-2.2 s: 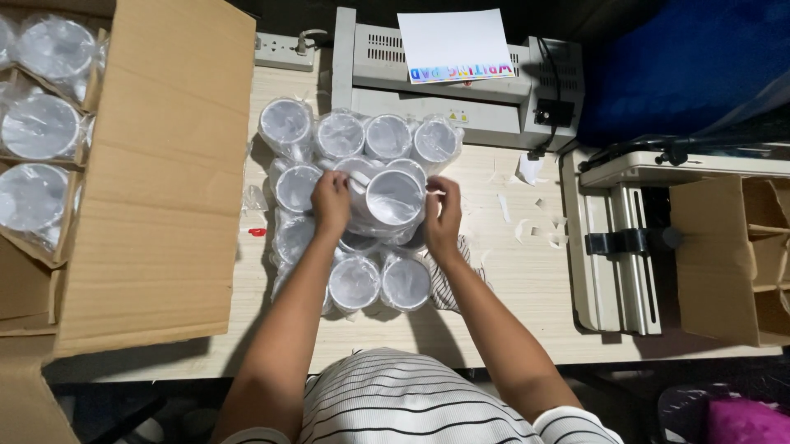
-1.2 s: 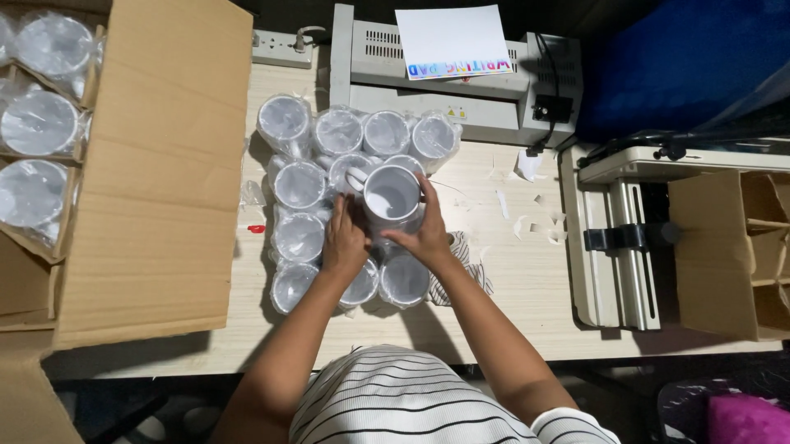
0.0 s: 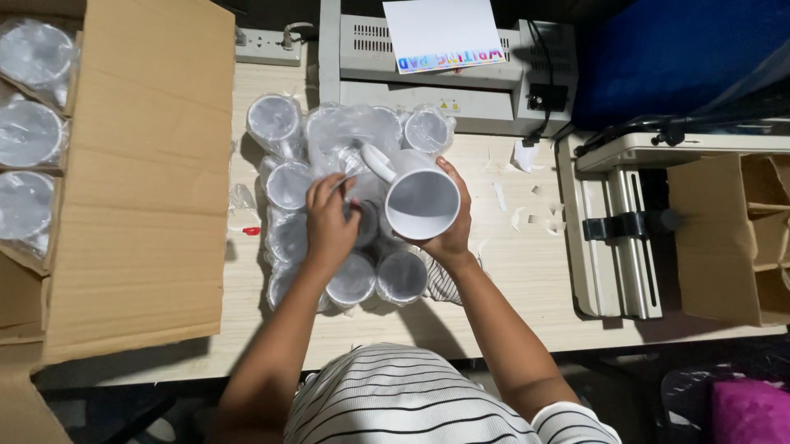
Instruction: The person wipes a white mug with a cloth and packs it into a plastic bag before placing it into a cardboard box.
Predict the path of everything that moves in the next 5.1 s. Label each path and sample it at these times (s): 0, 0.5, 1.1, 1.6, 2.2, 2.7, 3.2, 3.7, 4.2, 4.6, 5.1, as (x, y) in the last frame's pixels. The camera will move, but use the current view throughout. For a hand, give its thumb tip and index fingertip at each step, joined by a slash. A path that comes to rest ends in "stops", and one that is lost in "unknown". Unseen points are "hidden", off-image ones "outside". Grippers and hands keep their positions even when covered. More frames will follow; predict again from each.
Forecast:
white mug: (420, 197) (396, 209) (398, 205) (402, 189) (411, 197) (427, 194) (429, 205) (424, 204) (397, 176) (406, 181) (409, 185)
striped cloth: (442, 279) (442, 279) (459, 244) (434, 207) (457, 239) (425, 260) (429, 266) (451, 250) (476, 232) (510, 228) (506, 212)
left hand: (357, 206)/(353, 183) (356, 181)/(399, 189) (352, 184)/(391, 184) (366, 178)/(393, 177) (395, 184)/(367, 158) (376, 176)/(382, 155) (414, 196)/(386, 150) (426, 193)/(386, 165) (351, 152)/(394, 150) (353, 156)/(406, 155) (361, 164)/(404, 165)
right hand: (388, 233)/(448, 171) (400, 263)/(436, 189) (464, 261)/(466, 241) (417, 230)/(416, 204) (397, 219)/(397, 201) (431, 209)/(422, 187) (428, 206)/(420, 192) (407, 226)/(419, 189) (495, 212)/(465, 190) (515, 206)/(516, 186) (551, 199)/(507, 185)

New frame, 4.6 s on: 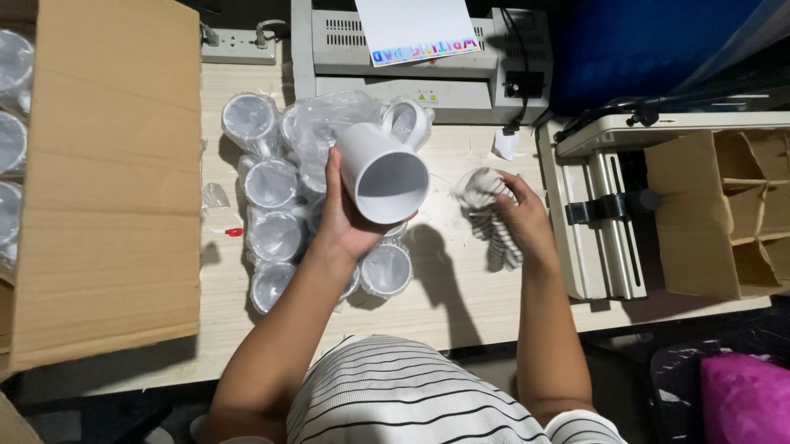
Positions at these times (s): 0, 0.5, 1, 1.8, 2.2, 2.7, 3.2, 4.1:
white mug: (383, 174) (387, 178) (407, 187) (417, 183) (424, 183) (415, 192) (409, 182) (395, 188)
striped cloth: (490, 215) (481, 197) (424, 246) (435, 233) (439, 244) (440, 242) (427, 232) (431, 233)
left hand: (325, 150)/(382, 148) (335, 158)/(381, 158) (388, 178)/(371, 163) (382, 177)/(363, 138) (373, 195)/(358, 130) (402, 192)/(357, 137) (395, 172)/(381, 147) (370, 166)/(404, 162)
right hand: (495, 193)/(496, 173) (526, 182)/(484, 172) (390, 271)/(391, 211) (395, 263)/(398, 190) (491, 200)/(433, 171) (414, 246)/(400, 211) (378, 236)/(384, 194) (459, 160)/(416, 160)

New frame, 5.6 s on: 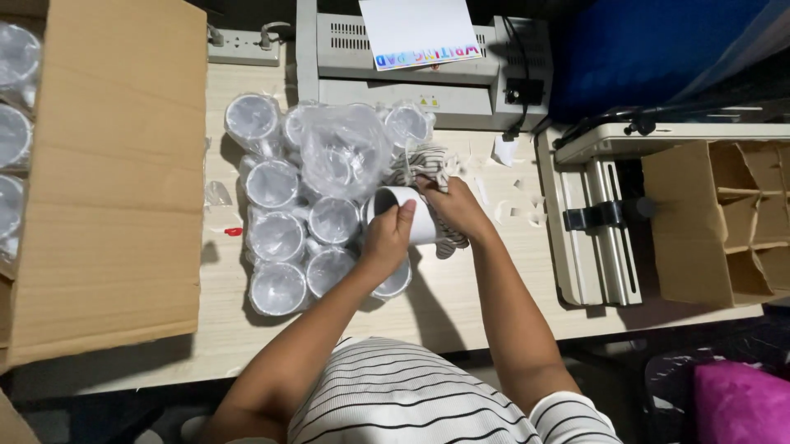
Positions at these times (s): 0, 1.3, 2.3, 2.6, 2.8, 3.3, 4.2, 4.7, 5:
white mug: (405, 216) (409, 168) (427, 222) (425, 226) (419, 217) (395, 176) (413, 200) (405, 184) (395, 192)
striped cloth: (434, 187) (456, 190) (471, 209) (465, 214) (461, 195) (431, 210) (462, 219) (470, 186) (447, 205)
left hand: (410, 202)/(405, 221) (382, 179)/(407, 175) (399, 183)/(419, 197) (400, 177)/(405, 176) (415, 196)/(400, 176) (369, 175)/(414, 176) (383, 194)/(385, 155) (367, 181)/(393, 171) (387, 193)/(394, 178)
right hand: (421, 187)/(417, 185) (413, 217)/(411, 200) (439, 170)/(429, 180) (439, 154)/(425, 169) (449, 140)/(440, 158) (460, 194)/(474, 178) (494, 175)/(453, 164) (458, 207)/(449, 210) (421, 219)/(422, 206)

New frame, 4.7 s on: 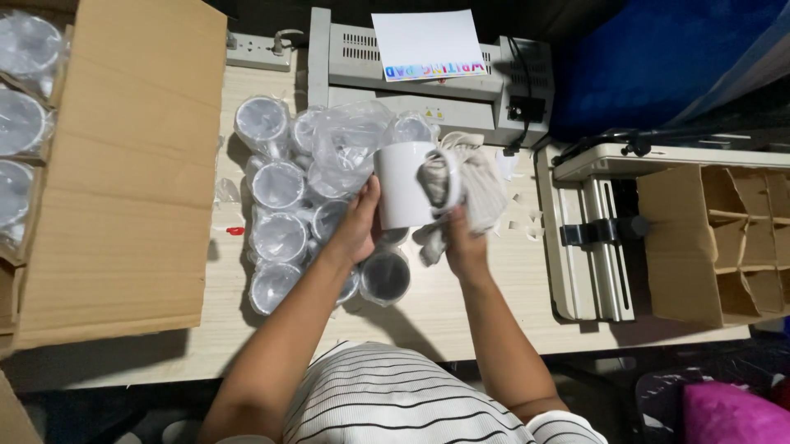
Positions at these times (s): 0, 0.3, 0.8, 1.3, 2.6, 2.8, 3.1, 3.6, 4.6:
white mug: (409, 185) (398, 193) (412, 216) (400, 240) (398, 208) (400, 203) (408, 208) (414, 195) (406, 193)
striped cloth: (470, 191) (448, 208) (491, 181) (447, 228) (458, 211) (433, 228) (424, 254) (436, 233) (413, 262)
left hand: (372, 179)/(397, 172) (391, 193)/(397, 179) (401, 225)/(404, 180) (393, 228)/(417, 214) (368, 187)/(398, 199) (358, 177)/(387, 187) (372, 183)/(389, 172) (369, 185)/(366, 163) (357, 185)/(404, 171)
right hand: (458, 210)/(449, 214) (422, 220)/(423, 208) (496, 202)/(482, 183) (428, 248)/(421, 219) (427, 231)/(429, 206) (386, 278)/(384, 229) (415, 245)/(395, 221) (386, 240)/(392, 221) (452, 209)/(403, 189)

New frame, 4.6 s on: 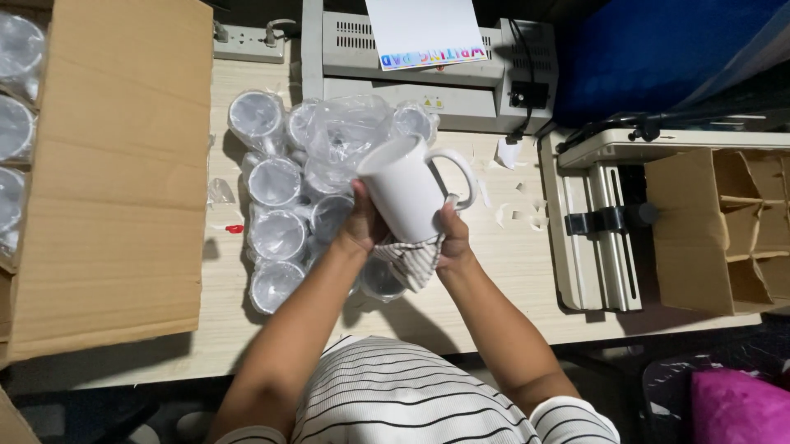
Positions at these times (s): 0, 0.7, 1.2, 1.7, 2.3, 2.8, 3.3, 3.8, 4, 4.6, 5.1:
white mug: (405, 189) (433, 211) (415, 185) (404, 203) (422, 175) (443, 207) (425, 205) (397, 223) (397, 217) (417, 225) (414, 188)
striped cloth: (413, 259) (472, 180) (506, 183) (453, 182) (453, 203) (415, 166) (498, 174) (557, 176) (489, 212) (444, 267) (442, 233)
left hand: (355, 183)/(403, 167) (383, 177)/(405, 186) (398, 181)/(406, 174) (417, 199)/(418, 199) (423, 207)/(427, 194) (393, 182)/(411, 183) (388, 193)/(423, 200) (349, 190)/(399, 176) (355, 187)/(395, 171) (396, 215)/(402, 170) (405, 199)/(376, 162)
right hand: (452, 204)/(403, 185) (459, 168)/(449, 170) (520, 214)/(488, 184) (438, 186)/(435, 183) (478, 178)/(447, 163) (477, 173)/(449, 166) (506, 177)/(499, 161) (556, 191)/(542, 177) (475, 219)/(474, 197) (438, 240)/(416, 221) (391, 239)/(393, 213)

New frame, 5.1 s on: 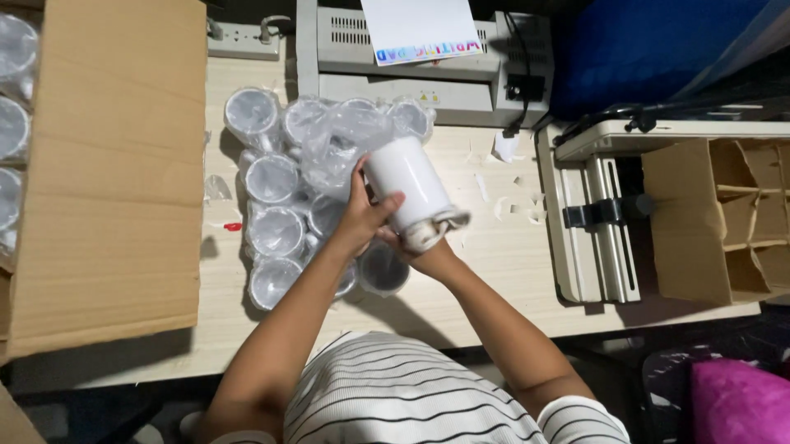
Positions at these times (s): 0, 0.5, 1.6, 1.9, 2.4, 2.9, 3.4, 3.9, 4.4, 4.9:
white mug: (406, 185) (415, 176) (403, 192) (431, 188) (408, 166) (368, 202) (379, 214) (393, 217) (405, 221) (378, 198)
clear plastic bag: (342, 146) (342, 146) (342, 146) (327, 158) (334, 161) (332, 167) (352, 161) (371, 169) (364, 203) (341, 216)
striped cloth: (434, 229) (434, 246) (428, 263) stops
left hand: (397, 197)/(368, 160) (422, 221)/(363, 136) (369, 206)/(395, 176) (384, 190)/(388, 171) (338, 184)/(338, 163) (335, 205)/(348, 170) (318, 187)/(340, 147) (348, 200)/(358, 196) (358, 233)/(367, 227) (334, 214)/(341, 197)
right hand: (384, 237)/(386, 211) (473, 191)/(420, 176) (425, 224)/(430, 173) (452, 198)/(447, 186) (401, 145)/(412, 144) (371, 168)/(366, 166) (404, 192)/(399, 184) (417, 195)/(418, 192) (408, 194)/(402, 194) (384, 174)/(396, 172)

